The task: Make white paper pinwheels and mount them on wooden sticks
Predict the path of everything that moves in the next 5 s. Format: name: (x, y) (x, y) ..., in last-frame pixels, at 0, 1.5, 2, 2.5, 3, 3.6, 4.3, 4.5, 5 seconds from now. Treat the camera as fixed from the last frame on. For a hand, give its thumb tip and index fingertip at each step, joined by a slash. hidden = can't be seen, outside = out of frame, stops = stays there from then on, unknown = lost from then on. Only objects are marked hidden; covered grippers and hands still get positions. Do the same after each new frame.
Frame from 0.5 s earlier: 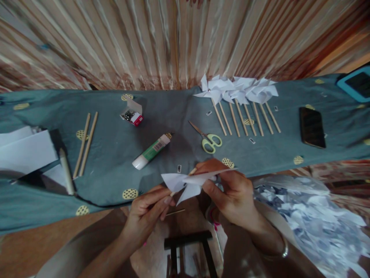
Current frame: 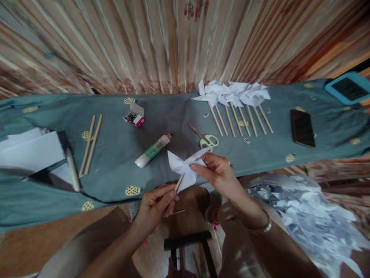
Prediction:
white paper pinwheel: (187, 167) (177, 170) (173, 164) (170, 161) (173, 159) (175, 163) (192, 162) (189, 165) (178, 160)
wooden stick: (175, 191) (173, 214) (164, 209) (157, 208) (158, 204) (162, 203) (180, 203) (177, 204) (163, 200)
small metal thumbtack: hidden (179, 169) (175, 164) (171, 161) (175, 159) (177, 162) hidden hidden hidden
left hand: (179, 191)/(182, 193) (181, 196)/(183, 176) (176, 180)/(179, 171) (171, 168)/(177, 167) (176, 167)/(178, 167) (180, 170)/(178, 166) (197, 170)/(191, 164) (195, 173)/(189, 167) (185, 167)/(179, 165)
right hand: (191, 167)/(187, 165) (177, 172)/(181, 169) (174, 168)/(175, 164) (169, 165)/(171, 161) (173, 163)/(173, 157) (176, 167)/(175, 159) (197, 167)/(192, 159) (193, 169)/(188, 160) (182, 163)/(178, 158)

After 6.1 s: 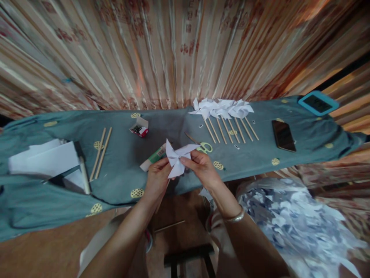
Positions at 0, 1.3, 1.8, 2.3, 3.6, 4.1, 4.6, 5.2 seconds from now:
white paper pinwheel: (177, 158) (178, 160) (179, 162) (179, 169) (176, 171) (173, 172) (172, 173) (177, 171)
left hand: (181, 161)/(180, 163) (183, 163)/(181, 162) (184, 166)/(181, 165) (181, 170)/(181, 169) (178, 171)/(177, 174) (176, 172)/(175, 176) (177, 173)/(174, 178) (179, 175)/(180, 179)
right hand: (179, 159)/(179, 157) (180, 161)/(179, 159) (181, 164)/(179, 161) (182, 169)/(178, 167) (178, 171)/(176, 169) (176, 172)/(174, 170) (175, 173)/(173, 171) (179, 170)/(178, 169)

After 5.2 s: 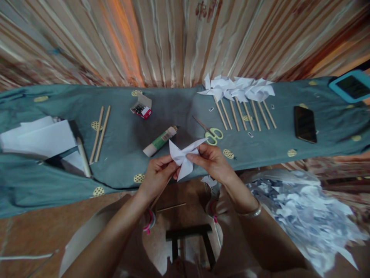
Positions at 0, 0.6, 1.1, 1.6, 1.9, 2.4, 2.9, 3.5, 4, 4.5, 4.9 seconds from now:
wooden stick: hidden (168, 187) (167, 187) hidden hidden hidden hidden hidden hidden (163, 169) (163, 167)
left hand: (186, 163)/(186, 167) (186, 164)/(186, 164) (186, 163)/(185, 163) (183, 161)/(184, 166) (184, 161)/(184, 165) (180, 164)/(183, 165) (180, 165)/(183, 167) (182, 164)/(185, 158) (181, 163)/(184, 159) (173, 151)/(176, 158) (187, 160)/(182, 155)

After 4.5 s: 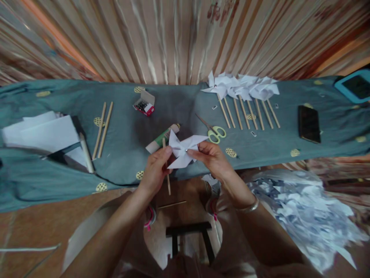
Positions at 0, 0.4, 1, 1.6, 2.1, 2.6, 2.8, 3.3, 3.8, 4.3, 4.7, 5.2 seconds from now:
white paper pinwheel: (184, 150) (183, 150) (184, 149) (184, 147) (184, 147) (183, 145) (182, 144) (181, 138) (179, 133) (180, 133) (180, 136) (181, 137)
wooden stick: (166, 166) (166, 164) (168, 161) (167, 160) (167, 160) (167, 160) (167, 159) (169, 156) stops
small metal thumbtack: hidden hidden hidden (186, 150) (186, 150) (185, 148) (185, 147) (185, 141) (183, 135) (183, 137) hidden hidden
left hand: (177, 148)/(179, 155) (191, 157)/(185, 152) (189, 153)/(184, 151) (188, 151)/(185, 150) (188, 150)/(184, 151) (186, 149)/(182, 150) (186, 147)/(182, 148) (186, 142)/(182, 141) (185, 137)/(181, 138) (185, 137)/(182, 139) (184, 138)/(182, 141) (185, 140)/(183, 143)
right hand: (187, 152)/(185, 150) (184, 152)/(185, 153) (186, 151)/(186, 150) (187, 150)/(186, 149) (187, 152)/(187, 148) (186, 150)/(196, 147) (188, 149)/(197, 145) (187, 144)/(194, 140) (186, 141)/(184, 132) (186, 140)/(184, 137) (186, 143)/(187, 141) (187, 144)/(187, 143)

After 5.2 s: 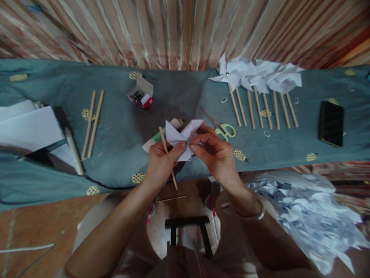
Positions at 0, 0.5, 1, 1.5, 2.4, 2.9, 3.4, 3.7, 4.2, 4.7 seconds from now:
small metal thumbtack: hidden hidden hidden hidden hidden hidden (200, 146) (190, 146) (190, 145) hidden
right hand: (190, 147)/(191, 146) (191, 147)/(193, 148) (195, 146)/(195, 145) (196, 147)/(198, 146) (192, 149)/(193, 147) (191, 149)/(193, 148) (199, 149)/(202, 148) (192, 150)/(193, 149) stops

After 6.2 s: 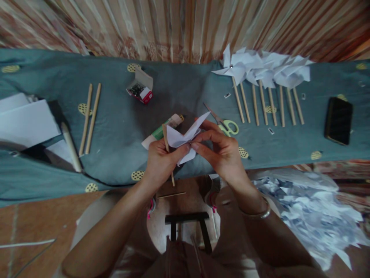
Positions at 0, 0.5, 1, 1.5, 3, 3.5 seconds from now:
white paper pinwheel: (186, 139) (185, 136) (189, 141) (194, 139) (202, 169) (204, 168)
wooden stick: (169, 155) (168, 155) (169, 156) (171, 160) (189, 177) (191, 177)
left hand: (194, 145)/(188, 144) (193, 140)/(189, 140) (193, 144)/(189, 145) (190, 140)/(189, 148) (207, 163)/(199, 160) (211, 169)/(197, 164)
right hand: (192, 145)/(193, 146) (192, 142)/(199, 135) (193, 144)/(196, 144) (198, 142)/(199, 142) (215, 170)/(212, 168) (217, 169)/(214, 167)

